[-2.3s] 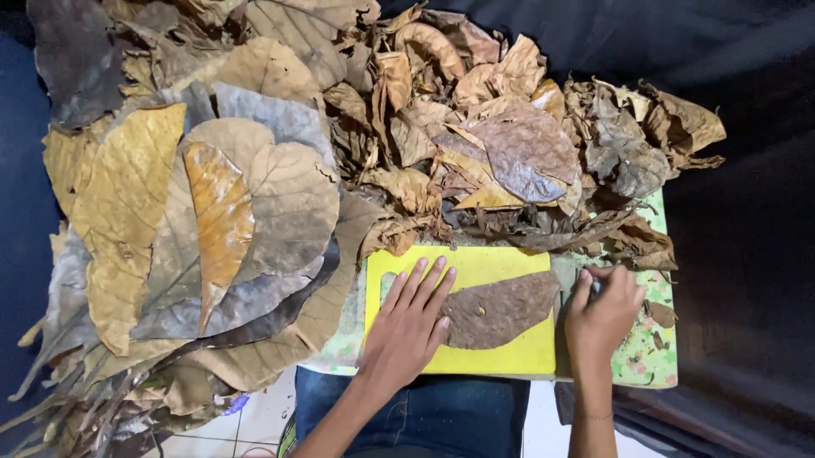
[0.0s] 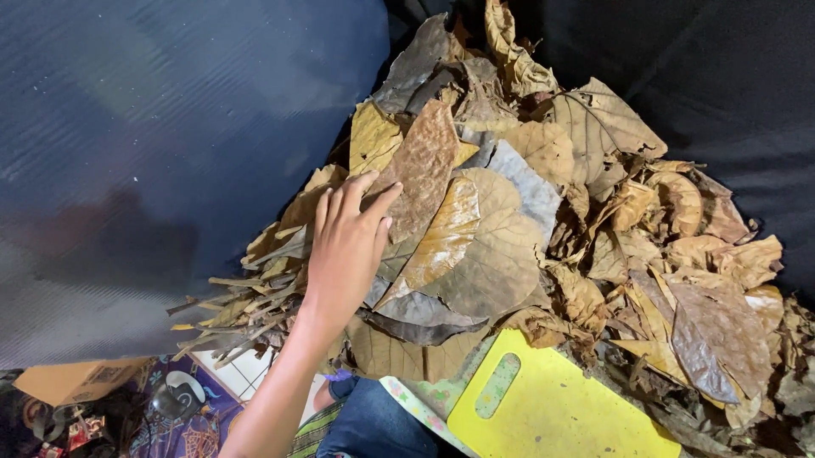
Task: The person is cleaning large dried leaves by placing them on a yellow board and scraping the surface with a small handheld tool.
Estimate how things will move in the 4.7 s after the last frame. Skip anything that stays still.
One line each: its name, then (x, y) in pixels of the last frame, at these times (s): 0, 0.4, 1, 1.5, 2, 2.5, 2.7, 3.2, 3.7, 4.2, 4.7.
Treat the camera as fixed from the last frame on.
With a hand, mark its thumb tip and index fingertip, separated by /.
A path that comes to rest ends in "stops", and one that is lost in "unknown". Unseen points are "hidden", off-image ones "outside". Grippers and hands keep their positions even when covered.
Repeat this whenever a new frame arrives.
small gray scraping tool: hidden outside outside outside outside outside outside outside outside (587, 439) outside
large brown half leaf: (418, 172) (431, 191) stops
broad brown half leaf with tan underside: (719, 324) (719, 324) (719, 324) (719, 324) (750, 325) (795, 332) (743, 352) (564, 436) (572, 444) (593, 454) (589, 453)
left hand: (387, 221)/(399, 190) (450, 248)/(455, 204) (654, 365)/(679, 323) (699, 315)/(717, 278) (697, 301)/(716, 290) (753, 329)/(747, 331) (716, 383)/(707, 382) (532, 427)/(520, 418) (540, 428)/(546, 404) (563, 434)/(595, 391) outside/(594, 391)

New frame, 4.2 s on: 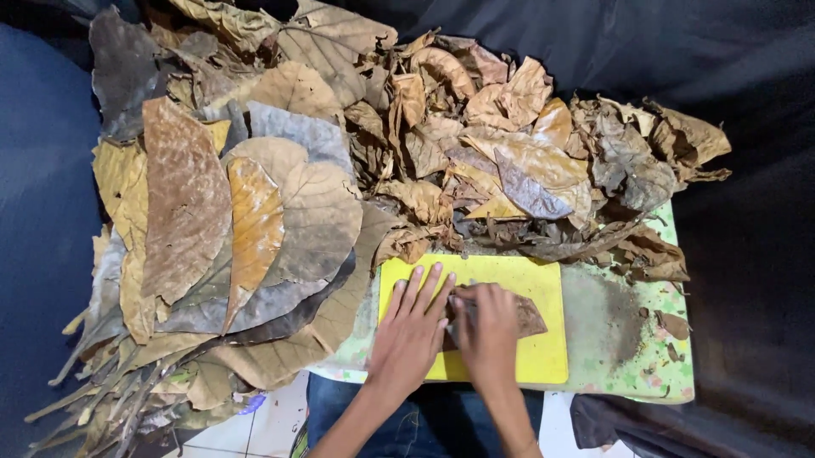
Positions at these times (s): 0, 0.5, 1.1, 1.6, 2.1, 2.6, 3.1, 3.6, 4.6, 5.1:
small gray scraping tool: (466, 313) (538, 319) (570, 316) (549, 315) (495, 311) (487, 317) (611, 305) (612, 307) (608, 305) (493, 313)
broad brown half leaf with tan underside: (490, 316) (485, 317) (488, 318) (487, 318) (475, 314) (487, 312) (489, 318) (497, 313) (482, 318) (471, 324)
left hand: (446, 323)/(449, 273) (463, 335)/(449, 273) (457, 332)/(459, 282) (461, 332)/(460, 279) (458, 330)/(459, 275) (459, 332)/(461, 276) (451, 329)/(460, 279) (472, 304)/(484, 293) (463, 329)/(468, 287) (452, 320)/(453, 269)
right hand: (457, 303)/(463, 296) (543, 296)/(548, 299) (575, 292)/(577, 298) (552, 294)/(555, 294) (493, 305)/(496, 294) (481, 322)/(486, 308) (602, 294)/(609, 296) (601, 296)/(608, 297) (596, 290)/(600, 294) (485, 302)/(493, 300)

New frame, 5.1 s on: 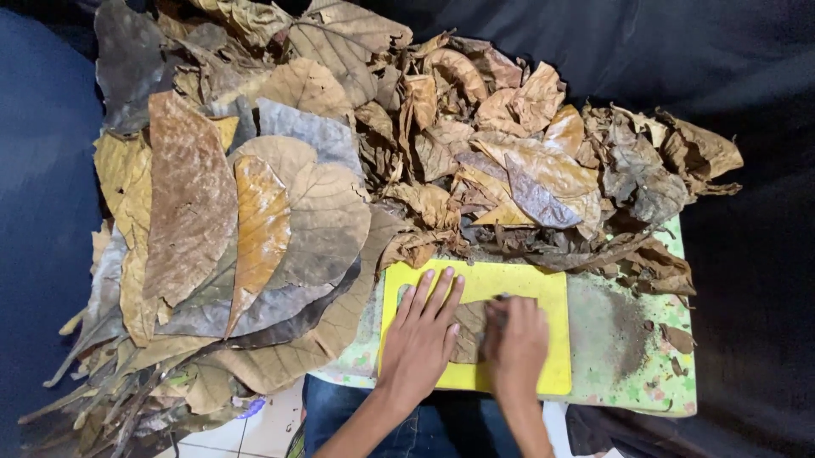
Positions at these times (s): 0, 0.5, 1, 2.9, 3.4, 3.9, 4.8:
small gray scraping tool: (497, 321) (487, 335) (540, 327) hidden hidden (602, 327) (606, 328)
broad brown half leaf with tan underside: (474, 331) (473, 328) (480, 329) (168, 231) (190, 231) (210, 233) (219, 234)
left hand: (455, 327)/(458, 276) (453, 327)/(456, 276) (451, 327)/(454, 276) (184, 234)/(114, 203) (237, 248)/(191, 197) (239, 249)/(183, 196) (506, 197)/(515, 170)
right hand: (488, 310)/(497, 308) (486, 327)/(491, 319) (546, 304)/(551, 308) unknown

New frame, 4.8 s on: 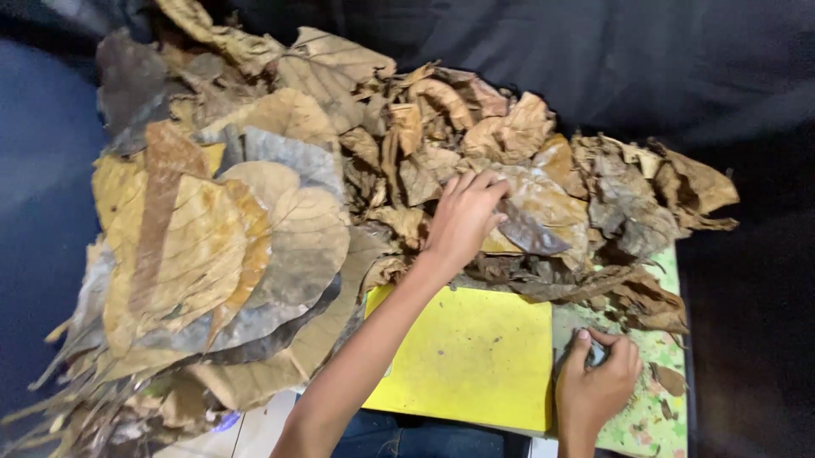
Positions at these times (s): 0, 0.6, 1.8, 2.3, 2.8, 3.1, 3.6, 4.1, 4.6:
small gray scraping tool: (596, 354) (592, 353) (532, 357) (536, 349) (511, 348) (504, 348) (545, 359) (579, 346) (580, 348)
small purple-gray half leaf: (530, 230) (526, 326) (483, 356) (484, 355) (478, 357) (474, 357) (480, 359) (485, 353) (480, 358)
left hand: (495, 218)/(503, 192) (462, 317)/(461, 315) (446, 348)/(433, 294) (445, 346)/(435, 292) (442, 347)/(432, 291) (441, 346)/(432, 291) (440, 349)/(433, 295) (457, 362)/(452, 356) (450, 360)/(465, 330)
right hand: (584, 337)/(592, 344) (582, 338)/(588, 345) (536, 327)/(534, 333) (540, 332)/(545, 333) (509, 334)/(511, 334) (507, 330)/(507, 325) (558, 331)/(559, 335) (573, 334)/(577, 332) (573, 336)/(576, 333)

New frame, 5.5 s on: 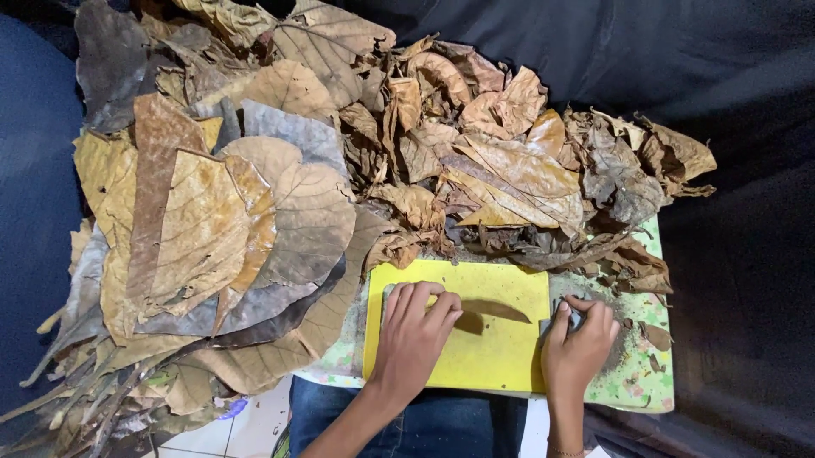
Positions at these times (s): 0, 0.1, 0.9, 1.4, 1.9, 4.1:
small gray scraping tool: (573, 319) (574, 319) (452, 323) (470, 326) (538, 319) (573, 321)
small purple-gray half leaf: (490, 310) (489, 306) (485, 324) (460, 322) (471, 322) (215, 227)
left hand: (457, 313)/(455, 301) (450, 315)/(460, 307) (434, 324)/(431, 273) (432, 324)/(432, 273) (433, 324)/(431, 274) (237, 237)/(190, 200)
right hand: (565, 307)/(569, 308) (565, 306)/(569, 307) (452, 318)/(454, 304) (475, 318)/(477, 306) (533, 301)/(536, 301) (563, 308)/(568, 311)

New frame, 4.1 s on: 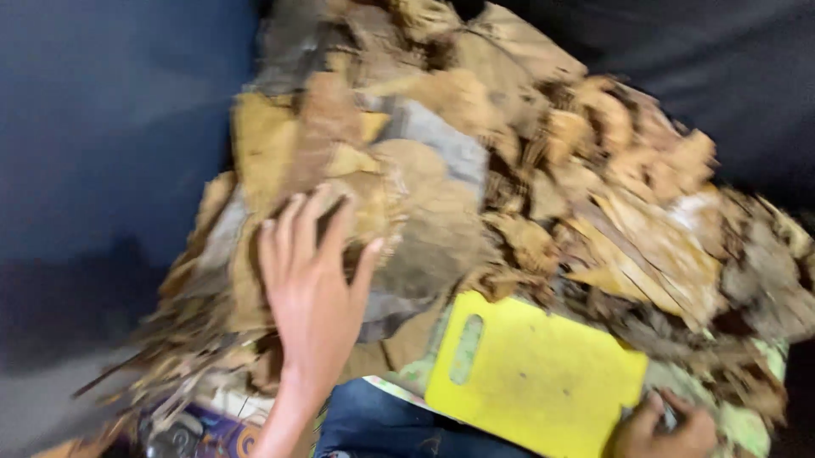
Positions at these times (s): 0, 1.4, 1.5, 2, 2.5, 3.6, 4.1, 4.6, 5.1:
small gray scraping tool: (666, 417) (672, 435) (672, 434) (673, 431) (537, 398) (578, 386) (662, 404) (662, 399) (662, 396)
narrow orange-tan half leaf: (656, 242) (698, 241) (709, 239) (571, 385) (584, 385) (556, 385) (569, 386) (567, 388) (573, 370)
left hand: (378, 246)/(350, 203) (668, 230)/(677, 222) (665, 242)/(673, 232) (525, 369)/(522, 367) (512, 374)/(515, 326) (513, 371)/(513, 323) (520, 379)/(522, 332) (529, 398)/(526, 382) (519, 384)/(536, 386)
right hand: (655, 400)/(661, 404) (666, 413)/(669, 420) (666, 412)/(670, 419) (662, 408)/(669, 413) (539, 376)/(541, 378) (578, 377)/(582, 377) (660, 382)/(663, 382) (656, 378)/(659, 379) (657, 374)/(659, 372)

